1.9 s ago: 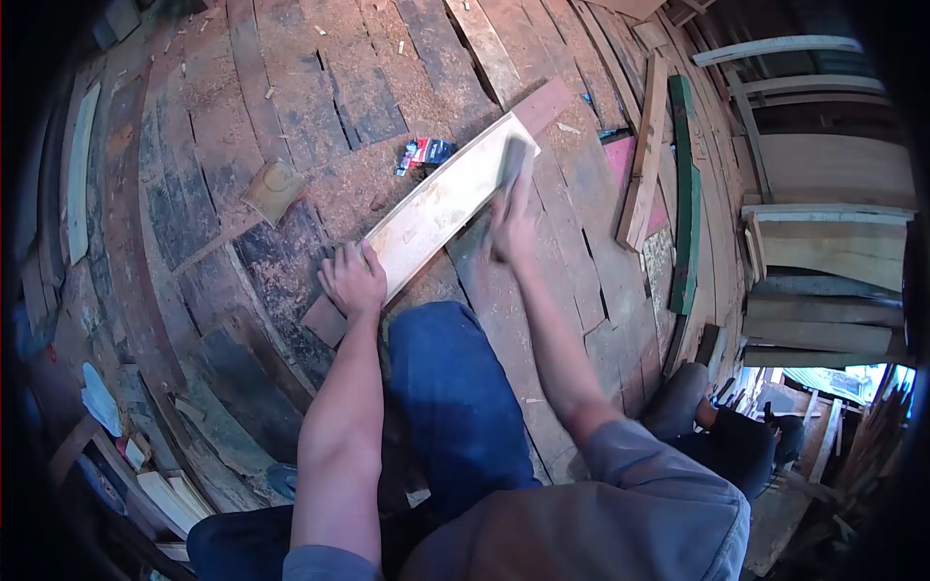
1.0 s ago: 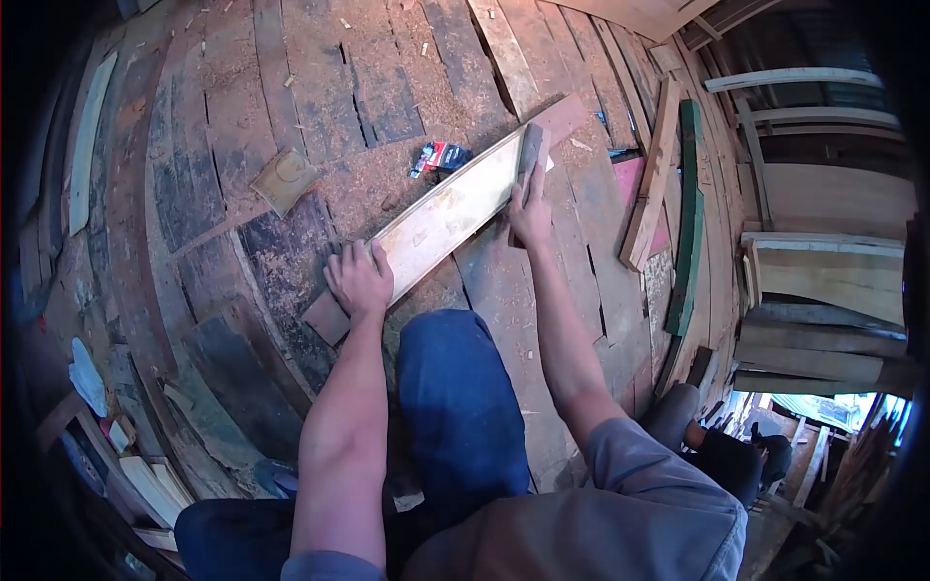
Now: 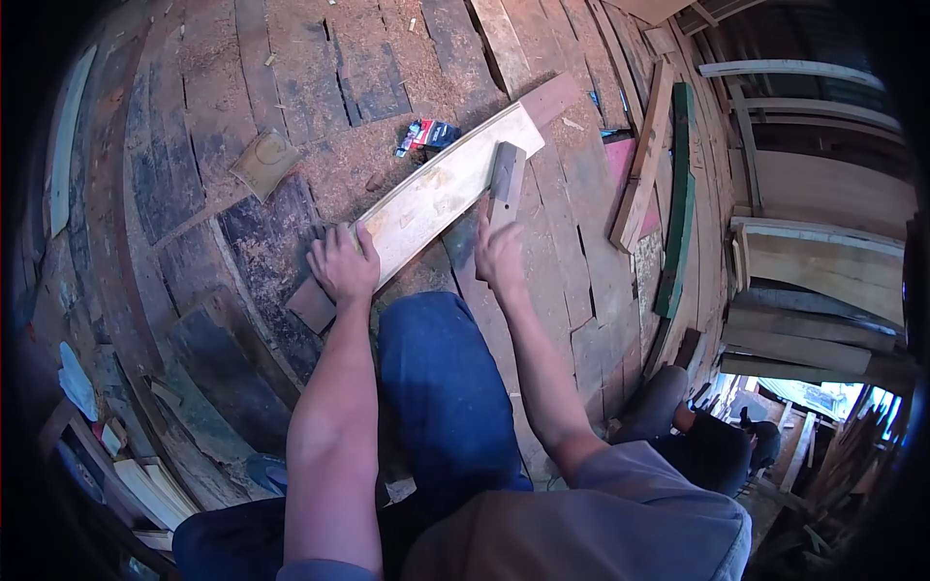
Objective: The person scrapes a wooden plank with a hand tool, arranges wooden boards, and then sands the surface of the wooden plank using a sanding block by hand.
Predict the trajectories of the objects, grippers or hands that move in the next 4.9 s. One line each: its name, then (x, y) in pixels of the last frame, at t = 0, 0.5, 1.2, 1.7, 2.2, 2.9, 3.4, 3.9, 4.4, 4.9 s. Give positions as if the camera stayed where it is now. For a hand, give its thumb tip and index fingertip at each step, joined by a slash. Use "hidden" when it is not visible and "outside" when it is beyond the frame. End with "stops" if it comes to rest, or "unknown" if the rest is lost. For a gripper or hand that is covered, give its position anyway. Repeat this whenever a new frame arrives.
wooden sanding block with grey sandpaper: (501, 199) (504, 189) (520, 160) (524, 174) (506, 199) (555, 158) (539, 189) (490, 189) (481, 189) (471, 184)
left hand: (360, 225)/(347, 231) (359, 225)/(346, 230) (359, 225)/(346, 231) (359, 225)/(346, 230) (360, 225)/(345, 228) (361, 228)/(344, 232) (421, 186)/(394, 168) (436, 190)/(410, 173) (434, 190)/(409, 170) (418, 192)/(409, 172)
right hand: (484, 210)/(516, 216) (484, 205)/(510, 219) (502, 171)/(526, 190) (499, 180)/(521, 202) (490, 198)/(508, 219) (544, 154)/(543, 177) (529, 189)/(510, 214) (463, 192)/(479, 224) (457, 184)/(471, 219) (445, 184)/(461, 203)

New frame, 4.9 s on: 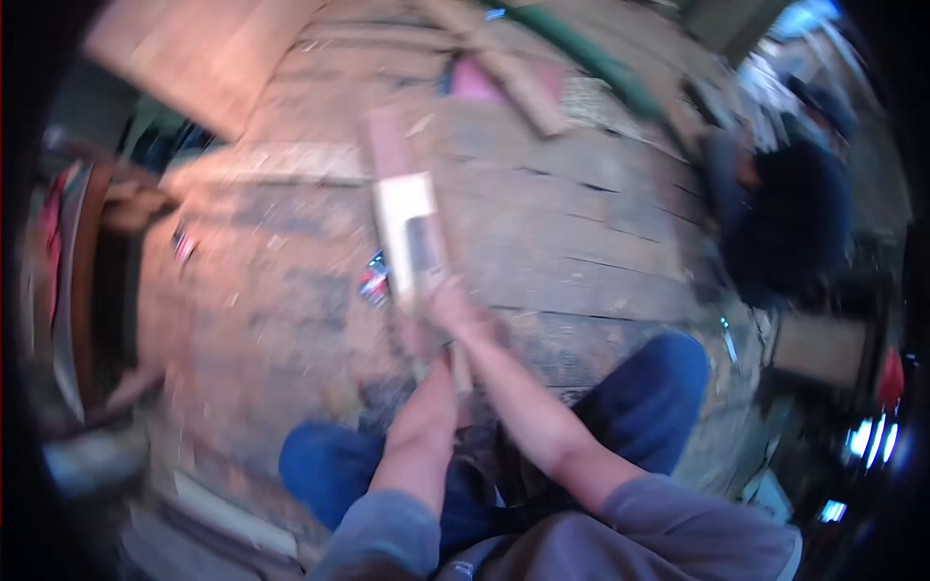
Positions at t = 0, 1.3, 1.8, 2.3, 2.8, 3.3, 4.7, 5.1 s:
wooden sanding block with grey sandpaper: (430, 267) (439, 265) (445, 279) (448, 285) (437, 216) (438, 218) (445, 266) (436, 250)
left hand: (417, 306)/(399, 301) (417, 327)/(398, 336) (426, 334)/(402, 340) (431, 337)/(407, 344) (438, 336)/(407, 342) stops
right hand: (419, 292)/(441, 280) (425, 290)/(442, 275) (442, 304)/(458, 293) (442, 311)/(471, 307) (427, 241)/(458, 240) (431, 243)/(461, 245) (440, 292)/(471, 290) (435, 275)/(463, 274)

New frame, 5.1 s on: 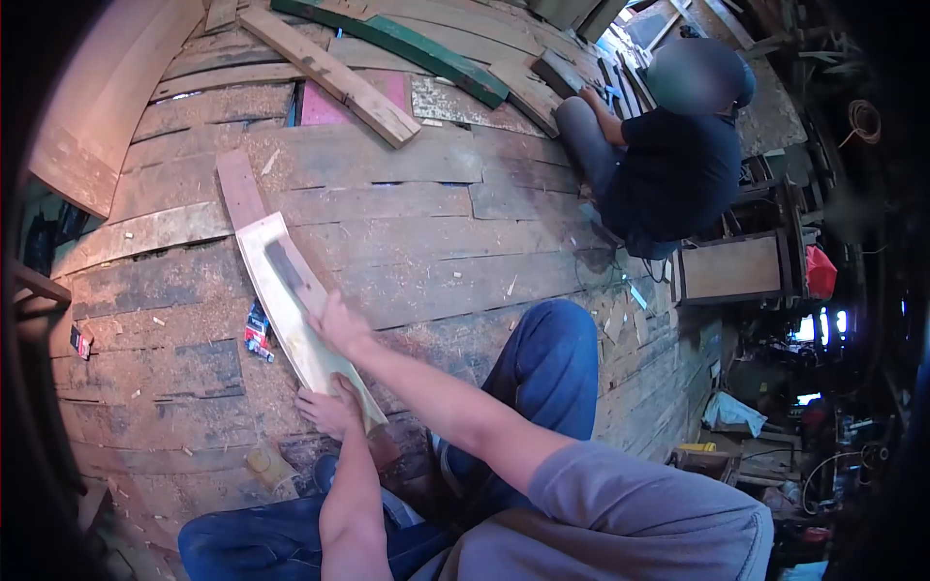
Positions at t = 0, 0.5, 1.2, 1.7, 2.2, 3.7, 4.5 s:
wooden sanding block with grey sandpaper: (304, 289) (299, 280) (330, 286) (333, 302) (342, 336) (364, 382) (358, 374)
left hand: (334, 372)/(303, 390) (334, 370)/(304, 391) (333, 372)/(305, 391) (318, 382)/(306, 380) (250, 357)/(257, 362) (305, 356)/(289, 359) (304, 354)/(287, 356)
right hand: (309, 315)/(338, 306) (303, 308)/(330, 301) (332, 311)/(363, 305) (351, 328)/(376, 319) (374, 349)/(369, 314) (393, 389)/(386, 357) (386, 390)/(381, 357)

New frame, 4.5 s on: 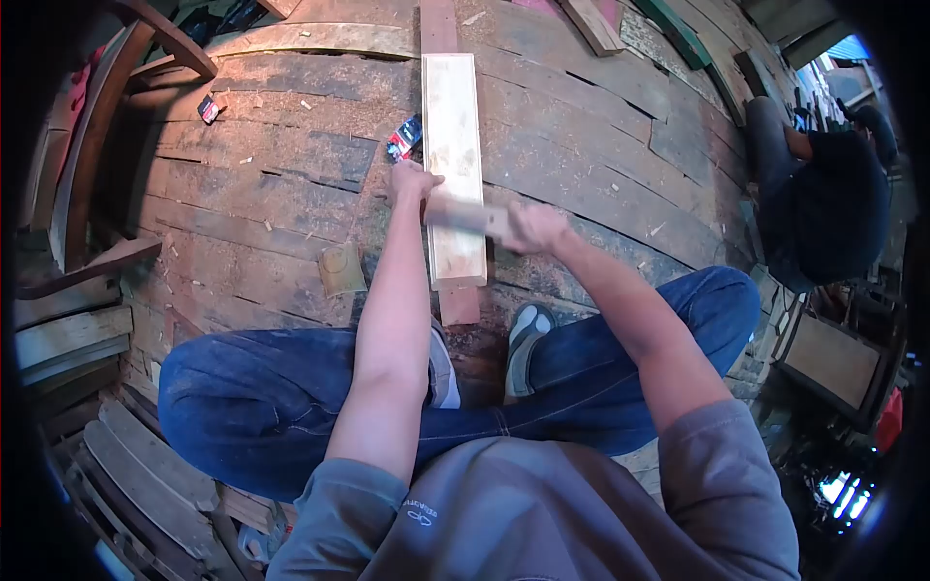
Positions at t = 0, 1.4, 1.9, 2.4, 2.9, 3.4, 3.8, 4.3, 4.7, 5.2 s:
wooden sanding block with grey sandpaper: (484, 219) (500, 146) (477, 191) (462, 255) (482, 166) (492, 225) (477, 195) (465, 199) (480, 143) (505, 140)
left hand: (439, 182)/(421, 177) (363, 167)/(377, 177) (345, 118)/(363, 137) (341, 120)/(361, 136) (340, 112)/(354, 137) (352, 117)/(374, 136) (370, 126)/(387, 144) (340, 152)/(354, 161) (471, 231)/(449, 214) (488, 227)/(459, 192)
right hand: (503, 247)/(514, 215) (493, 160)/(503, 158) (501, 213)/(468, 193) (487, 262)/(453, 245) (491, 200)/(475, 177) (517, 228)/(479, 211) (504, 209)/(469, 184) (481, 209)/(458, 187) (489, 162)/(475, 130) (503, 157)/(499, 130)

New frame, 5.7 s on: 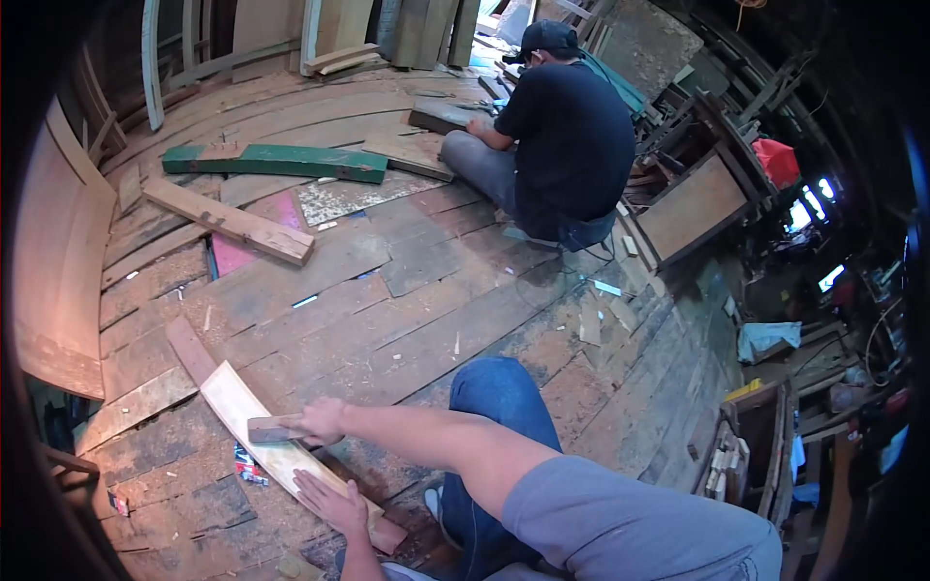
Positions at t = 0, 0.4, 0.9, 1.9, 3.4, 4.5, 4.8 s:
wooden sanding block with grey sandpaper: (291, 430) (289, 428) (277, 439) (318, 447) (319, 453) (264, 430) (256, 431)
right hand: (310, 441)/(278, 421) (309, 444)/(289, 422) (300, 455)/(275, 426) (310, 446)/(309, 443) (301, 452)/(305, 448) (281, 451)/(258, 420) (272, 450)/(250, 419)

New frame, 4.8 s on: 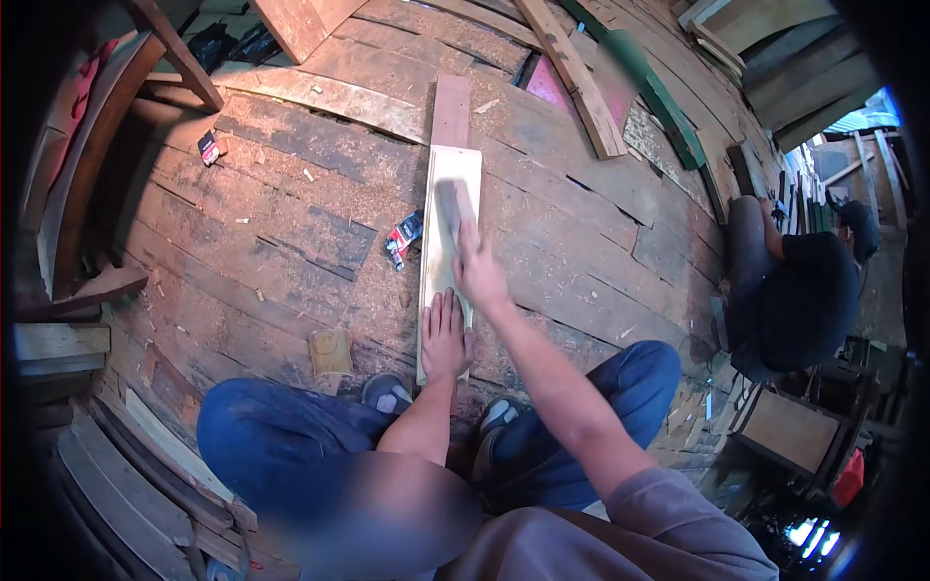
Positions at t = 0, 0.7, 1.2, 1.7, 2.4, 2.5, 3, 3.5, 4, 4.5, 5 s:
wooden sanding block with grey sandpaper: (462, 232) (549, 284) (556, 287) (483, 278) (465, 262) (463, 262) (453, 179) (451, 203) (457, 266) (459, 218) (466, 292)
right hand: (457, 259)/(470, 219) (540, 295)/(550, 289) (541, 291)/(555, 285) (475, 295)/(501, 250) (452, 258)/(467, 226) (452, 254)/(464, 222) (441, 180)/(450, 149) (435, 203)/(443, 169) (446, 261)/(451, 227) (446, 220)/(457, 187) (455, 287)/(465, 255)

